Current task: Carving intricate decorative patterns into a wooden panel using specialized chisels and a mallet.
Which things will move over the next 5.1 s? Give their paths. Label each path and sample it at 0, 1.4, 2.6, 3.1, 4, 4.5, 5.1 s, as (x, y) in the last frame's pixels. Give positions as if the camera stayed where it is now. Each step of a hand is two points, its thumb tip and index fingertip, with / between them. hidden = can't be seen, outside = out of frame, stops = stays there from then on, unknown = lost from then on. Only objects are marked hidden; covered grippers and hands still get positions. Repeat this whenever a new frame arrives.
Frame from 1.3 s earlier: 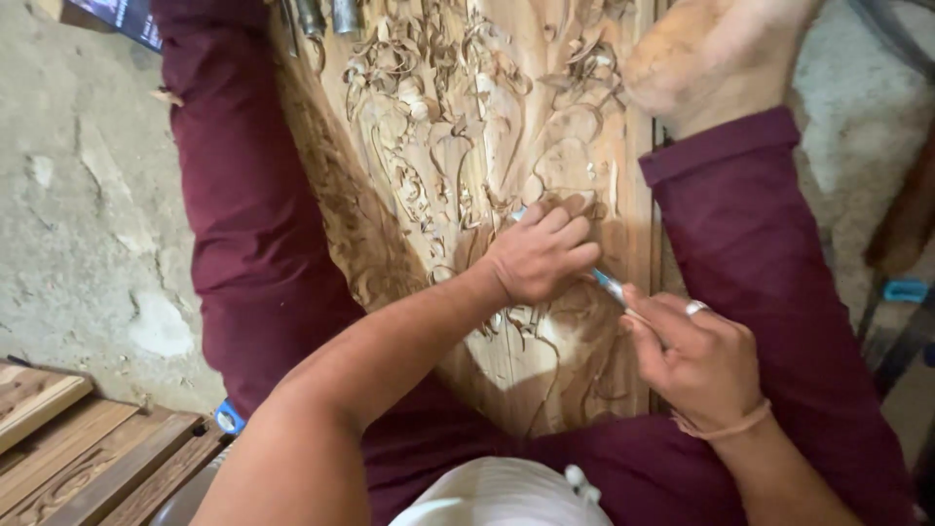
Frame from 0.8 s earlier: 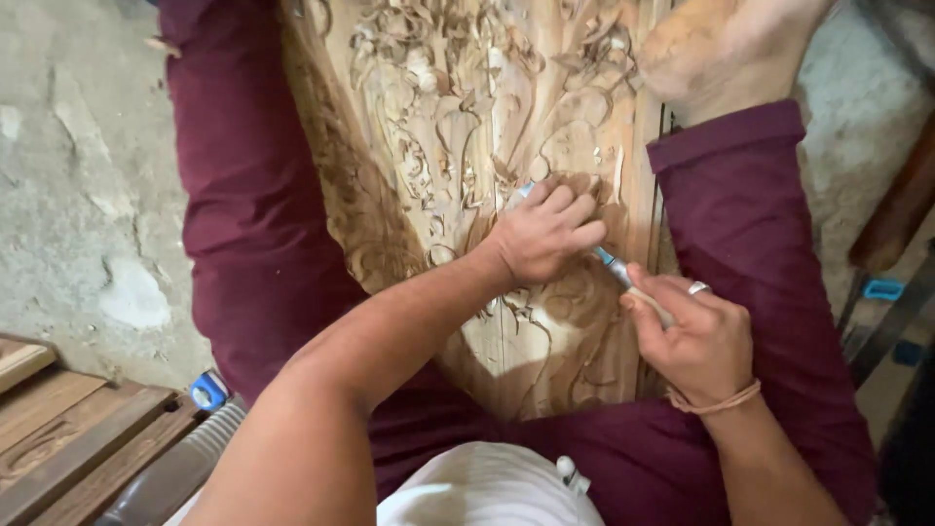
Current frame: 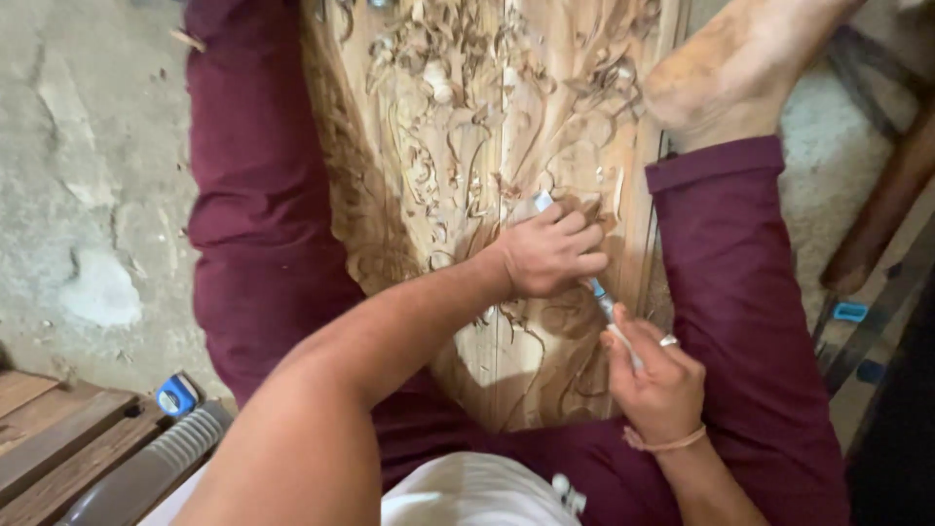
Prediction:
white-handled flat chisel: (595, 286) (619, 244) (614, 102) (603, 52) (602, 62) (604, 79) (611, 119)
left hand: (583, 284)/(589, 266) (612, 253)/(606, 228) (618, 153)/(614, 133) (609, 90)/(607, 74) (596, 120)/(596, 104) (600, 131)/(600, 109) (609, 159)/(611, 132)
right hand: (607, 336)/(615, 310) (645, 291)/(653, 261) (581, 228)/(588, 159) outside outside (396, 54)/(507, 6) (253, 27)/(379, 28)

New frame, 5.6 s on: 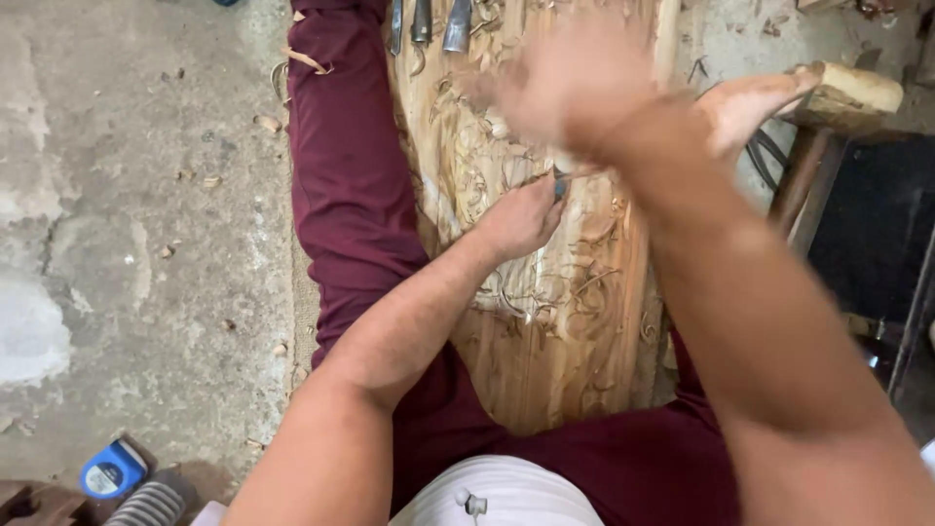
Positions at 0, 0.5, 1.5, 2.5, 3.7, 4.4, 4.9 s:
white-handled flat chisel: (560, 184) (554, 188) (547, 200) hidden (599, 315) (582, 272) (567, 363)
left hand: (559, 204)/(556, 188) (556, 210)/(564, 182) (547, 225)/(543, 211) (539, 232)/(544, 216) (568, 281)/(586, 250) (558, 311)/(561, 242) (533, 357)/(513, 301)
right hand: (476, 140)/(549, 121) (445, 113)/(517, 133) unknown

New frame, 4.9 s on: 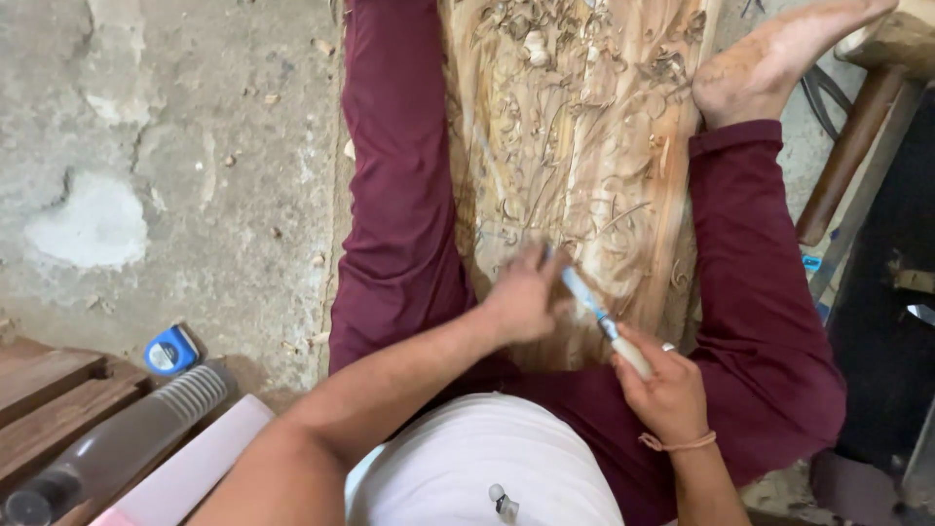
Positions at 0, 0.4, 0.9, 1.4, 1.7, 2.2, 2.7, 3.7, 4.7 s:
white-handled flat chisel: (600, 316) (605, 288) (599, 278) (605, 270) (609, 257) (603, 261) (597, 254) (594, 241) (582, 245)
left hand: (566, 305)/(555, 247) (596, 301)/(603, 262) (593, 285)/(599, 262) (593, 269)/(591, 261) (588, 260)/(593, 246) (593, 270)/(582, 251) (588, 258)/(581, 241) (584, 256)/(581, 232) (561, 247)/(563, 234)
right hand: (616, 359)/(620, 327) (623, 320)/(621, 291) (631, 313)/(623, 286) (634, 306)/(628, 279) (644, 284)/(634, 260) (669, 304)/(669, 270) (628, 284)/(625, 251) (631, 261)/(625, 237) (606, 279)/(611, 254)

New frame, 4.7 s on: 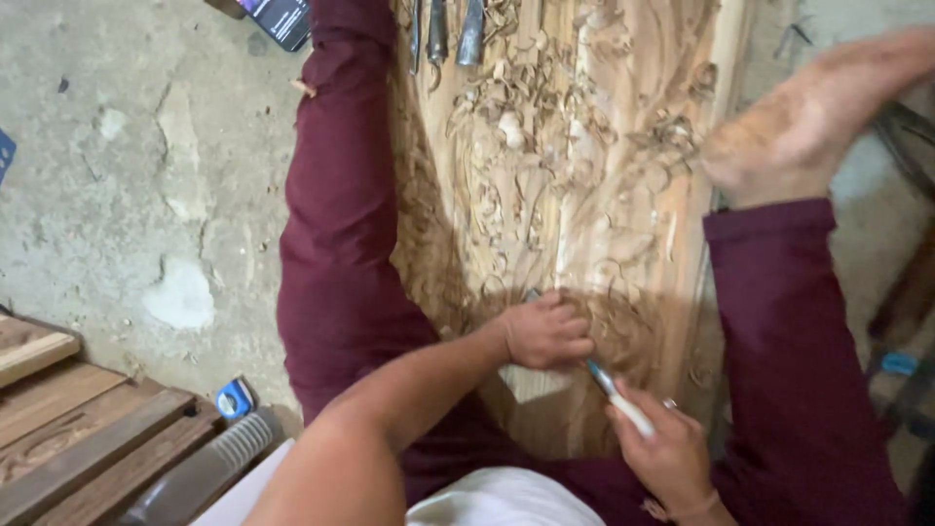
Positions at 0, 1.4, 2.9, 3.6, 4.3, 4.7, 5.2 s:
white-handled flat chisel: (592, 365) (594, 392) (555, 438) (560, 399) (550, 394) (537, 422) (549, 391)
left hand: (573, 360)/(577, 346) (588, 392)/(606, 375) (604, 420)/(586, 423) (612, 352)/(596, 365) (609, 362)/(596, 379) (598, 377)/(568, 395) (602, 349)/(576, 368)
right hand: (612, 414)/(620, 384) (598, 412)/(608, 377) (498, 499)/(564, 432) (499, 450)/(574, 390) (492, 446)/(566, 393) (474, 473)/(553, 414) (486, 440)/(564, 384)

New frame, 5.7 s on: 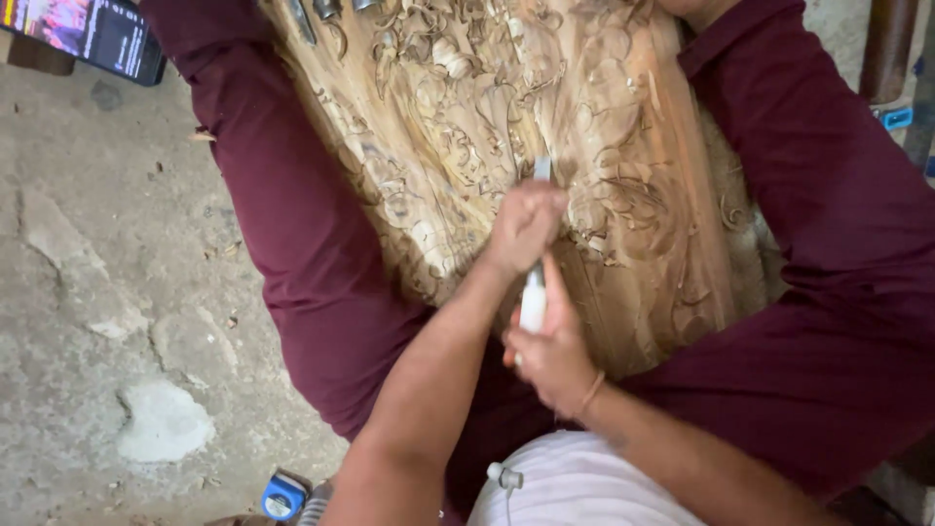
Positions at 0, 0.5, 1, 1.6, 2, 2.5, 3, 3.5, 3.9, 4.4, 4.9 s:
white-handled flat chisel: (536, 264) (538, 273) (609, 286) (586, 287) (586, 276) (579, 264) (576, 218) (579, 256) (582, 232) (583, 245) (587, 237)
left hand: (563, 196)/(549, 232) (565, 212)/(554, 244) (633, 279)/(622, 267) (621, 273)/(600, 277) (625, 252)/(604, 261) (629, 241)/(613, 236) (635, 232)/(617, 236) (620, 197)/(596, 211) (623, 184)/(606, 201) (621, 196)/(607, 197) (637, 181)/(619, 179)
right hand: (508, 334)/(549, 252) (512, 344)/(549, 259) (626, 336)/(621, 315) (599, 336)/(599, 297) (590, 317)/(596, 286) (597, 304)/(597, 277) (595, 277)/(600, 260) (591, 297)/(590, 267) (599, 273)/(598, 251) (603, 284)/(599, 264) (614, 286)/(609, 267)

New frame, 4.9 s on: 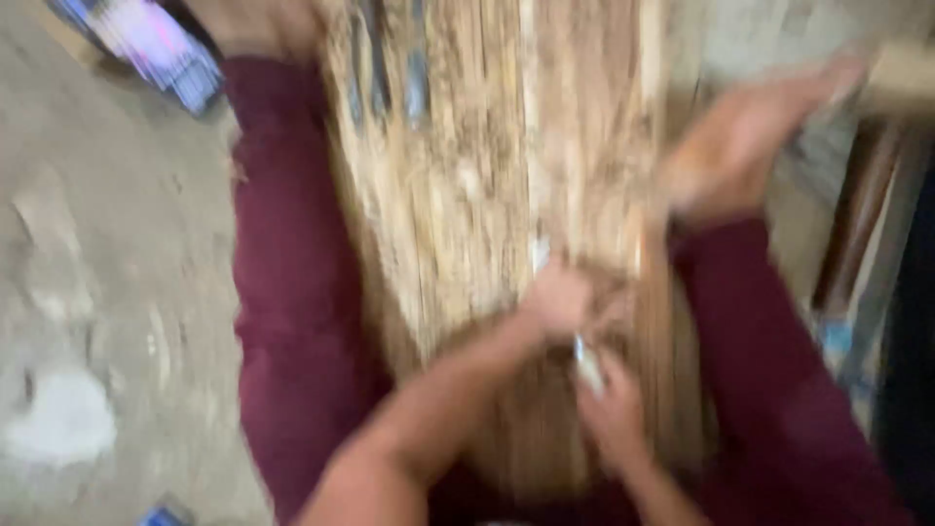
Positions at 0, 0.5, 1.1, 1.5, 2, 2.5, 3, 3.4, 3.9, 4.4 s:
white-handled flat chisel: (571, 321) (575, 299) (566, 309) (552, 348) (548, 331) (553, 341) (555, 332) (572, 291) (570, 287) (560, 306)
left hand: (637, 293)/(619, 283) (642, 252)/(624, 240) (626, 290)/(615, 282) (609, 330)/(583, 324) (610, 319)/(582, 322) (607, 306)/(577, 309) (624, 293)/(600, 287) (624, 297)/(597, 292) (634, 286)/(603, 284) (626, 288)/(592, 291)
right hand: (578, 373)/(578, 354) (580, 349)/(588, 318) (565, 359)/(574, 329) (549, 395)/(561, 371) (544, 380)/(552, 359) (556, 390)/(560, 361) (556, 377)/(560, 351) (565, 339)/(573, 313) (562, 333)/(572, 302) (563, 353)/(562, 329)

